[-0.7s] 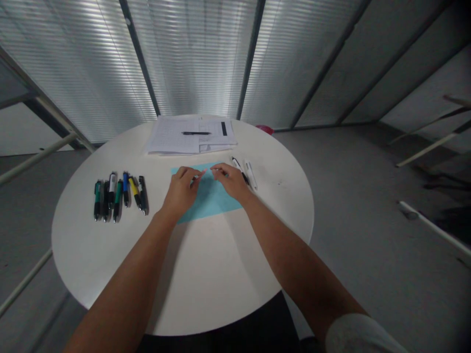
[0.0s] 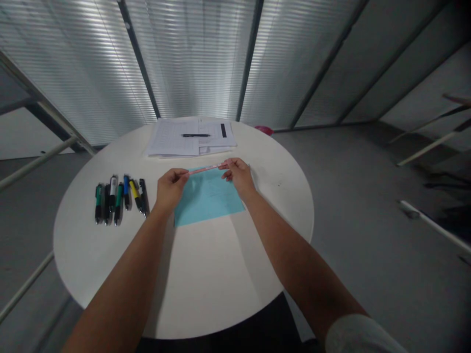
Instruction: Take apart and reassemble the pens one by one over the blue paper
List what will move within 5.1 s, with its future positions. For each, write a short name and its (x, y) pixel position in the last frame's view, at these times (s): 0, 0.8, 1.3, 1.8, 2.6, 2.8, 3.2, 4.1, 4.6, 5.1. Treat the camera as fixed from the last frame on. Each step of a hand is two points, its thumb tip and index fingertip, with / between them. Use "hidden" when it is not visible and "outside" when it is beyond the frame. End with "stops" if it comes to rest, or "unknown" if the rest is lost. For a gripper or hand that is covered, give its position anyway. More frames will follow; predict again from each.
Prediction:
left hand: (189, 175)/(188, 174) (190, 174)/(189, 170) (191, 175)/(189, 170) (191, 173)/(192, 178) (185, 174)/(183, 185) stops
right hand: (227, 157)/(225, 163) (227, 159)/(225, 164) (228, 160)/(225, 164) (226, 160)/(224, 165) (221, 164)/(221, 166) stops

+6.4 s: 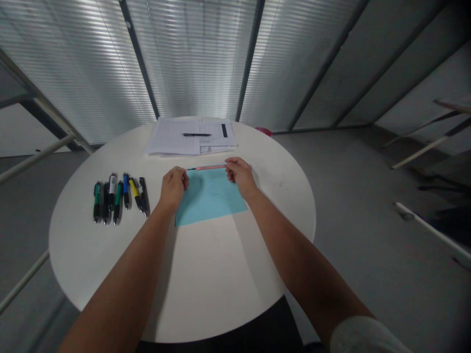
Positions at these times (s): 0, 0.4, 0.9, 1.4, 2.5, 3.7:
pink pen barrel: (213, 167) (220, 164) (221, 172) (219, 167) (210, 180) (208, 178)
thin pen ink refill: (194, 169) (189, 167) (188, 174) (194, 179) (200, 172) (201, 174)
left hand: (183, 170)/(186, 179) (172, 170)/(171, 173) (167, 168)/(165, 173) (174, 171)/(174, 175) (179, 170)/(181, 177) (190, 177)/(190, 173)
right hand: (227, 163)/(227, 162) (236, 156)/(238, 161) (235, 153)/(235, 163) (229, 158)/(231, 161) (211, 176)/(212, 179) (214, 175)/(213, 177)

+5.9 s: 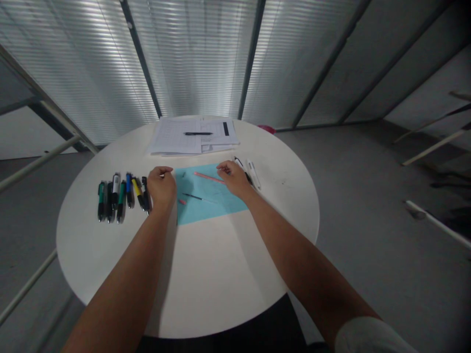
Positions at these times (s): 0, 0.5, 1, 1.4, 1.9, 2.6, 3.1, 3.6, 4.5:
thin pen ink refill: (201, 198) (201, 198) (201, 198) (201, 198) (201, 193) (205, 183) (210, 175) (212, 169) (205, 172)
left hand: (168, 176)/(172, 170) (165, 175)/(170, 169) (161, 175)/(164, 169) (174, 177)/(183, 170) (176, 179)/(181, 173) (178, 177)/(181, 170) (181, 176)/(182, 173) (185, 169)/(185, 169) (192, 172)/(192, 170)
right hand: (220, 172)/(217, 170) (219, 172)/(217, 173) (204, 190)/(207, 188) (199, 201)/(202, 201) (202, 197)/(204, 194) (208, 183)/(208, 184) (212, 176)/(212, 178) (216, 171)/(213, 172) (213, 174)/(211, 175)

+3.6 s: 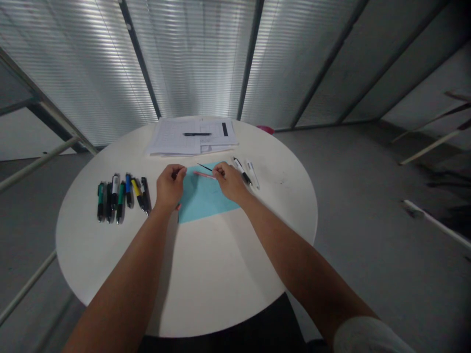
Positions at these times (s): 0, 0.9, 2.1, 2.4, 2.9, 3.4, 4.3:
pink pen barrel: (208, 176) (208, 176) (208, 176) (211, 171) (214, 162) (215, 163) (202, 173)
thin pen ink refill: (210, 170) (204, 173) (190, 170) (185, 168) (175, 165) (176, 168) (187, 171)
left hand: (184, 169)/(184, 170) (191, 172)/(191, 171) (189, 172)/(189, 171) (184, 169)/(183, 168) (174, 168)/(171, 169) (174, 171)/(172, 170) (188, 172)/(187, 170)
right hand: (215, 172)/(212, 172) (212, 174)/(210, 176) (212, 178)/(213, 175) (217, 172)/(215, 172) (222, 165)/(218, 165) (224, 166)/(219, 165) (211, 174)/(209, 172)

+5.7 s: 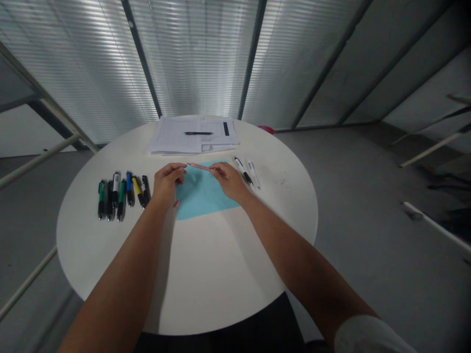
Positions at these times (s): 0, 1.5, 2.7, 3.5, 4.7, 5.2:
small pink pen tip cone: (177, 204) hidden (190, 167) (189, 169) hidden hidden

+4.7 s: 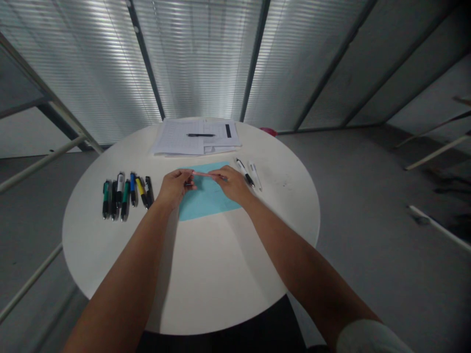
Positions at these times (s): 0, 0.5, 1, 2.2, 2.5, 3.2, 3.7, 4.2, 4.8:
pink pen barrel: (207, 176) (206, 175) (206, 176) (205, 175) (205, 174) (204, 174) (204, 172) (218, 168) (238, 178)
small pink pen tip cone: hidden hidden hidden hidden hidden hidden hidden (200, 175) (227, 196)
left hand: (195, 170)/(194, 173) (195, 168)/(191, 177) (195, 170)/(194, 172) (193, 171)/(192, 170) (191, 170)/(190, 169) (189, 169)/(186, 169) (187, 169)/(184, 169) (202, 176)/(199, 175) (194, 174)/(194, 172)
right hand: (212, 176)/(207, 174) (212, 176)/(208, 176) (212, 176)/(209, 178) (213, 179)/(213, 173) (213, 177)/(212, 172) (215, 172)/(213, 173) (212, 173)/(213, 175) (242, 150)/(228, 162) (245, 156)/(245, 161)

